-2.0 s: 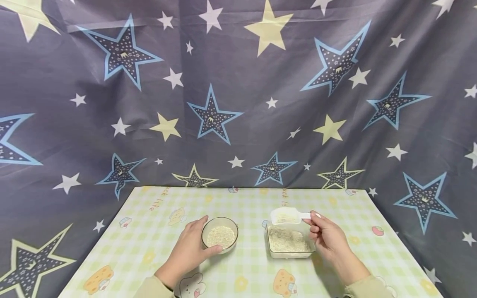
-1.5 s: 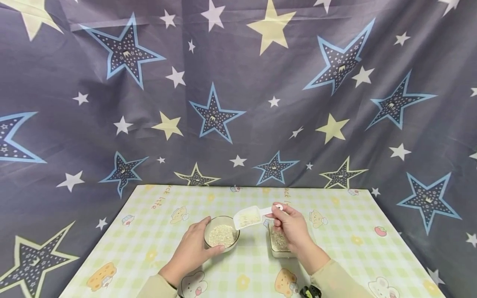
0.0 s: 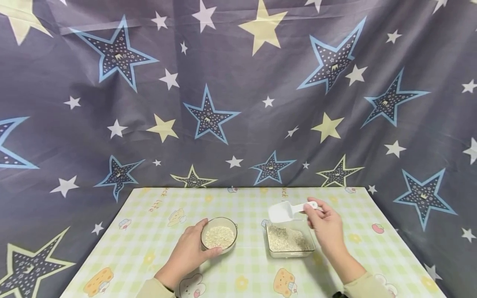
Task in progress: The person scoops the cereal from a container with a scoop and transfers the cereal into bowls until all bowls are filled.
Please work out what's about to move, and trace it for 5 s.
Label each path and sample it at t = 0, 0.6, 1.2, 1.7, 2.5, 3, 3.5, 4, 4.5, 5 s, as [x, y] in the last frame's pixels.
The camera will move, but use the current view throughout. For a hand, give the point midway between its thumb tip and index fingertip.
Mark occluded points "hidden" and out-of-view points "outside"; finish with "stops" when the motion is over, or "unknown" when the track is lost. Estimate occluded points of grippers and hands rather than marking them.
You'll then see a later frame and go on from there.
white plastic scoop: [287, 211] [302, 229] [302, 229] [304, 231] [304, 238] [306, 230] [307, 221] [277, 215] [237, 225] [243, 221]
left hand: [210, 232] [255, 235] [265, 235] [266, 234] unknown
right hand: [298, 202] [303, 214] [303, 217] [303, 218] [316, 229] [322, 228] [322, 224] [292, 213] [242, 214] [253, 210]

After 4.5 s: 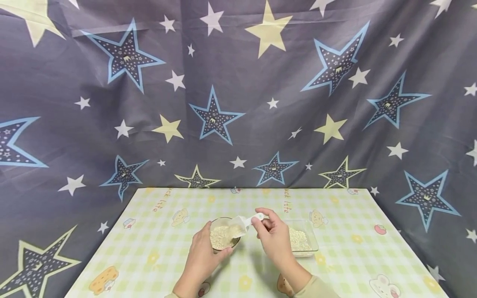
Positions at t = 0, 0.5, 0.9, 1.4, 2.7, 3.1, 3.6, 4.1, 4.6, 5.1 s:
white plastic scoop: [242, 224] [248, 220] [296, 216] [313, 227] [307, 234] [307, 233] [312, 225] [310, 224] [293, 217] [257, 218]
left hand: [215, 233] [215, 233] [235, 229] [270, 230] [271, 233] [271, 233] [271, 233] [266, 229] [220, 229] [217, 232]
right hand: [247, 213] [258, 209] [309, 208] [319, 219] [315, 223] [318, 225] [327, 224] [326, 222] [307, 214] [271, 210]

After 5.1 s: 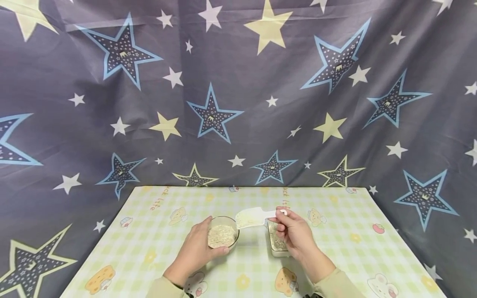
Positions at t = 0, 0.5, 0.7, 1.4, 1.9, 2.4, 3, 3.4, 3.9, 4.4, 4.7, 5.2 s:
white plastic scoop: [256, 217] [237, 216] [243, 213] [308, 220] [307, 232] [306, 236] [302, 237] [306, 230] [308, 221] [277, 218] [253, 217] [237, 218]
left hand: [215, 231] [214, 231] [214, 231] [240, 228] [270, 231] [271, 231] [271, 232] [271, 232] [255, 225] [217, 230] stops
right hand: [269, 209] [241, 215] [251, 210] [316, 209] [306, 218] [312, 222] [310, 227] [319, 226] [323, 219] [291, 212] [266, 208] [240, 212]

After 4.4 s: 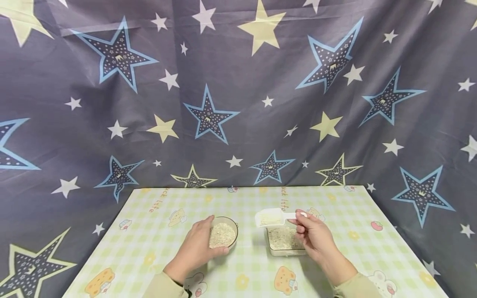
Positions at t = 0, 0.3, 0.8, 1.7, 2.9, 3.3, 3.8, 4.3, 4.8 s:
white plastic scoop: [275, 217] [251, 217] [234, 218] [284, 214] [288, 229] [287, 235] [306, 223] [298, 234] [300, 230]
left hand: [215, 230] [215, 232] [214, 231] [213, 231] [225, 228] [250, 235] [267, 233] stops
right hand: [288, 211] [264, 207] [238, 212] [294, 206] [289, 221] [286, 227] [307, 219] [307, 223] [312, 223]

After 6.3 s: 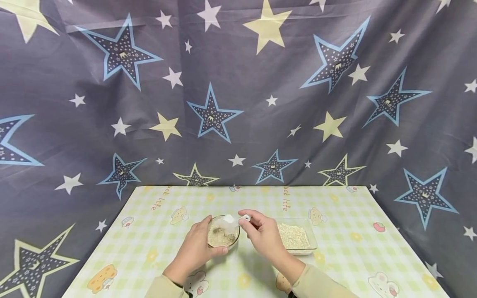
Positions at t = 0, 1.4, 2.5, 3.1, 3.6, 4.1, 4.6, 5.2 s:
white plastic scoop: [232, 223] [310, 221] [296, 225] [304, 228] [305, 235] [300, 237] [308, 225] [269, 219]
left hand: [214, 230] [244, 230] [271, 231] [271, 231] [270, 231] [270, 231] [266, 227] [225, 228]
right hand: [232, 216] [316, 212] [291, 220] [296, 213] [312, 221] [311, 226] [321, 223] [282, 210]

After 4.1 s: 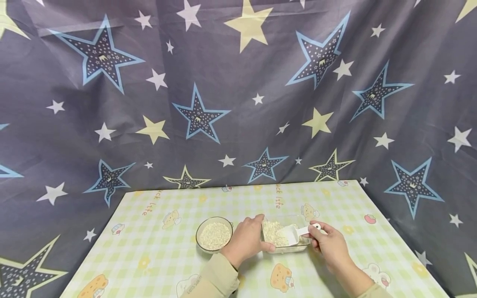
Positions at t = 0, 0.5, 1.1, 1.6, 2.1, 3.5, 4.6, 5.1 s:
white plastic scoop: [293, 234] [300, 222] [261, 218] [229, 222] [226, 220] [301, 223] [284, 223] [285, 224]
left hand: [263, 230] [258, 226] [217, 230] [215, 231] [215, 230] [261, 254] [265, 266] [264, 267]
right hand: [303, 223] [313, 219] [273, 208] [235, 209] [229, 216] [304, 213] [290, 209] [287, 211]

